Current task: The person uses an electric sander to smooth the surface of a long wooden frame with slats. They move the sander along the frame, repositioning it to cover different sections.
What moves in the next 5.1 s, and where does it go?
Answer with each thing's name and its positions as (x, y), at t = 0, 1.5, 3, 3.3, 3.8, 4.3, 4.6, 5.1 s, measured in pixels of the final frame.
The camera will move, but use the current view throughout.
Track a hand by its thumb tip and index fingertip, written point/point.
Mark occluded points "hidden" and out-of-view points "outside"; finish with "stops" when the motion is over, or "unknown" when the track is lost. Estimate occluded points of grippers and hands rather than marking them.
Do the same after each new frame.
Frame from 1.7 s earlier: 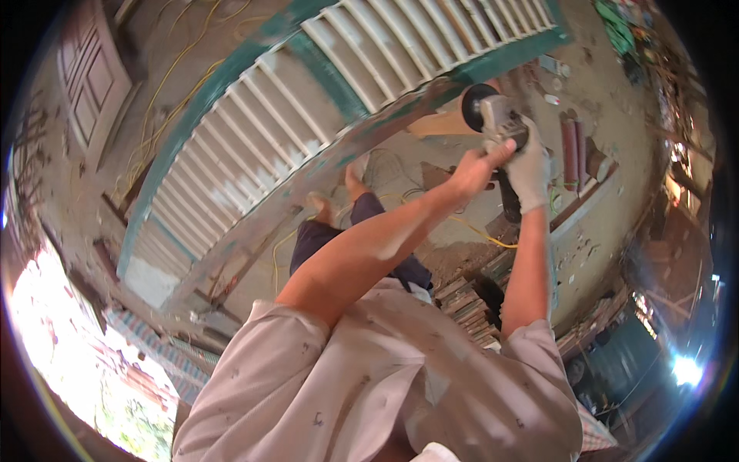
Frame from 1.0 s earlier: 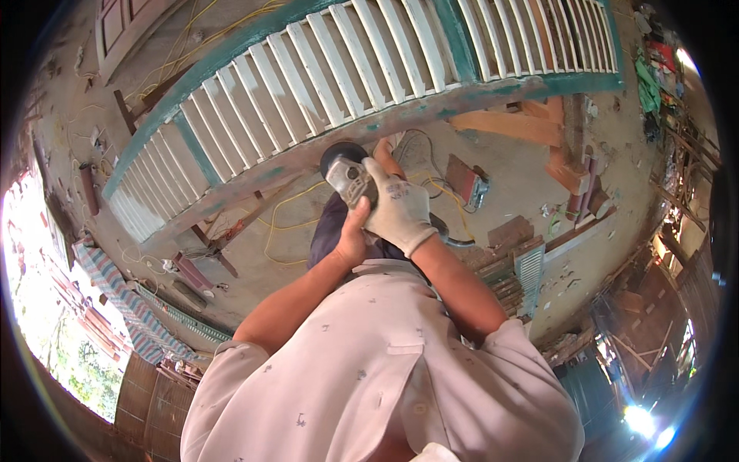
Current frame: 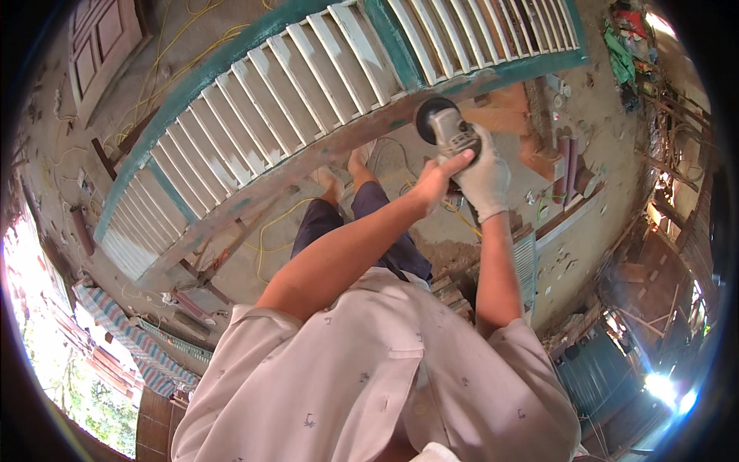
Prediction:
corded electric disc sander: (451, 134) (396, 141) (444, 137) (459, 122) (455, 127) (531, 98) (495, 109) (537, 99)
left hand: (465, 149)/(470, 160) (407, 155)/(426, 155) (471, 151)/(471, 148) (481, 143)/(480, 140) (480, 146)/(475, 139) (547, 116)/(537, 126) (516, 129)/(511, 127) (554, 118)/(544, 129)
right hand: (443, 159)/(473, 127) (401, 165)/(419, 126) (468, 155)/(472, 117) (473, 147)/(480, 110) (470, 149)/(478, 112) (530, 118)/(543, 94) (505, 134)/(514, 101) (541, 121)/(554, 95)

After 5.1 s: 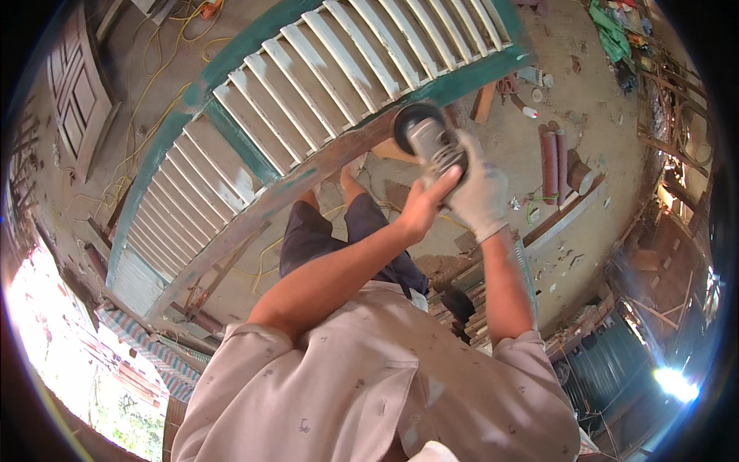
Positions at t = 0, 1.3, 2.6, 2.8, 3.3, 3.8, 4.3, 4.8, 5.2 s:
corded electric disc sander: (433, 143) (403, 150) (436, 132) (514, 114) (496, 191) (290, 227) (349, 184) (303, 212) (451, 160)
left hand: (453, 168)/(456, 172) (424, 170)/(435, 167) (460, 155)/(463, 158) (523, 148)/(504, 146) (322, 230)/(314, 190) (299, 242)/(327, 235) (365, 204)/(382, 200) (320, 229)/(340, 216) (418, 213)/(411, 194)
right hand: (433, 176)/(457, 133) (412, 176)/(427, 125) (445, 160)/(466, 124) (503, 131)/(528, 108) (489, 195)/(505, 176) (300, 251)/(302, 212) (350, 214)/(367, 174) (320, 233)/(323, 193) (440, 182)/(479, 157)

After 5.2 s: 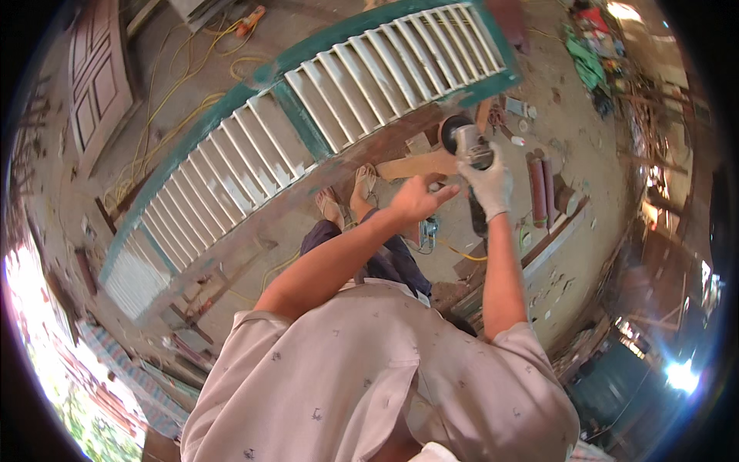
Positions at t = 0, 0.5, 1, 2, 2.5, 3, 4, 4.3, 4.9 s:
corded electric disc sander: (471, 150) (578, 200) (617, 163) (446, 141) (463, 126) (491, 110) (482, 117) (486, 116) (507, 107)
left hand: (449, 192)/(437, 184) (350, 194)/(356, 149) (356, 202)/(355, 151) (467, 149)/(465, 146) (481, 139)/(481, 140) (511, 123)/(508, 128) (503, 130)/(499, 134) (505, 129)/(504, 134) (526, 119)/(521, 128)
right hand: (465, 166)/(491, 148) (580, 190)/(594, 183) (630, 158)/(633, 145) (457, 159)/(454, 121) (471, 146)/(471, 111) (495, 127)/(500, 99) (492, 136)/(496, 105) (496, 134)/(499, 106) (514, 125)/(519, 101)

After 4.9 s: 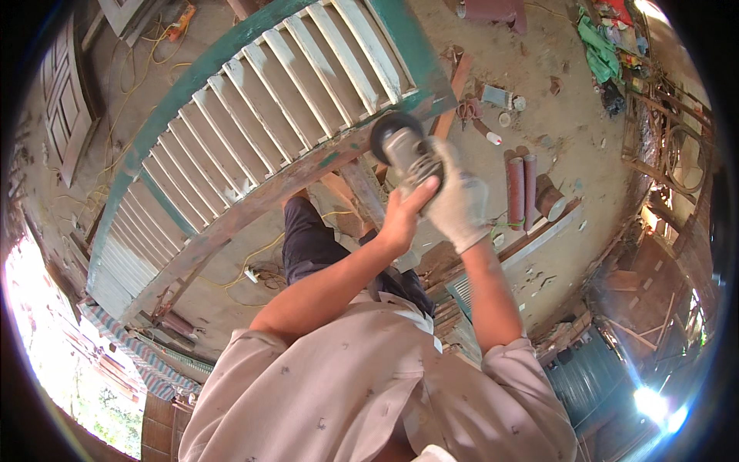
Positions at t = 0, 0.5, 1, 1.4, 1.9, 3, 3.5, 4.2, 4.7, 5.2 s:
corded electric disc sander: (410, 154) (397, 151) (397, 152) (462, 120) (330, 195) (456, 124) (446, 110) (418, 149) (393, 155) (452, 114)
left hand: (430, 180)/(437, 179) (420, 173)/(431, 167) (420, 174)/(430, 170) (479, 142)/(480, 150) (347, 215)/(369, 196) (475, 146)/(474, 151) (468, 127)/(471, 133) (440, 173)/(445, 172) (414, 176)/(429, 169) (476, 136)/(481, 141)
right hand: (412, 185)/(433, 143) (407, 179)/(421, 132) (413, 180)/(425, 136) (457, 146)/(483, 109) (351, 214)/(351, 172) (453, 150)/(479, 114) (444, 138)/(469, 99) (419, 181)/(441, 136) (407, 181)/(415, 133) (455, 144)/(474, 103)

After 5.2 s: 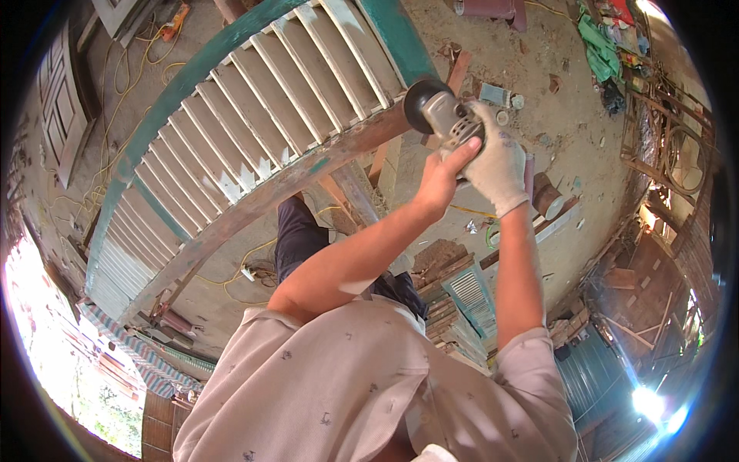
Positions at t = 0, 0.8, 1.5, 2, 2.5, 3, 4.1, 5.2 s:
corded electric disc sander: (447, 118) (447, 110) (345, 185) (435, 138) (367, 171) (527, 161) (532, 157) (633, 161)
left hand: (470, 141)/(476, 145) (473, 128)/(477, 135) (364, 208)/(385, 197) (453, 166)/(460, 171) (391, 194)/(404, 186) (458, 208)/(445, 182) (431, 216)/(423, 195) (500, 247)/(490, 249)
right hand: (449, 149)/(469, 107) (445, 135)/(473, 96) (360, 212)/(367, 165) (425, 172)/(452, 132) (382, 199)/(397, 155) (525, 161)/(538, 143) (566, 139)/(540, 125) (646, 162)/(641, 141)

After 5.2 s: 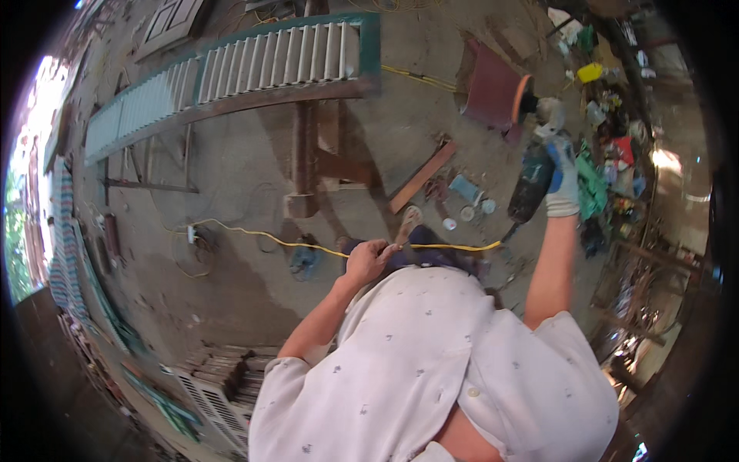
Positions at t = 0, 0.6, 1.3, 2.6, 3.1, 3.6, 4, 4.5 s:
corded electric disc sander: (538, 150) (445, 56) (385, 75) (383, 50) (385, 29) (386, 88) (386, 69) (373, 39)
left hand: (395, 248)/(387, 254) (467, 155)/(451, 158) (404, 69)/(410, 73) (401, 43)/(403, 48) (398, 15)/(400, 23) (398, 74)/(401, 74) (398, 60)/(403, 64) (387, 29)/(394, 37)
right hand: (549, 142)/(545, 131) (445, 71)/(448, 45) (403, 78)/(390, 59) (401, 49)/(387, 37) (404, 33)/(388, 19) (406, 82)/(383, 73) (403, 64)/(383, 52) (389, 37)/(375, 26)

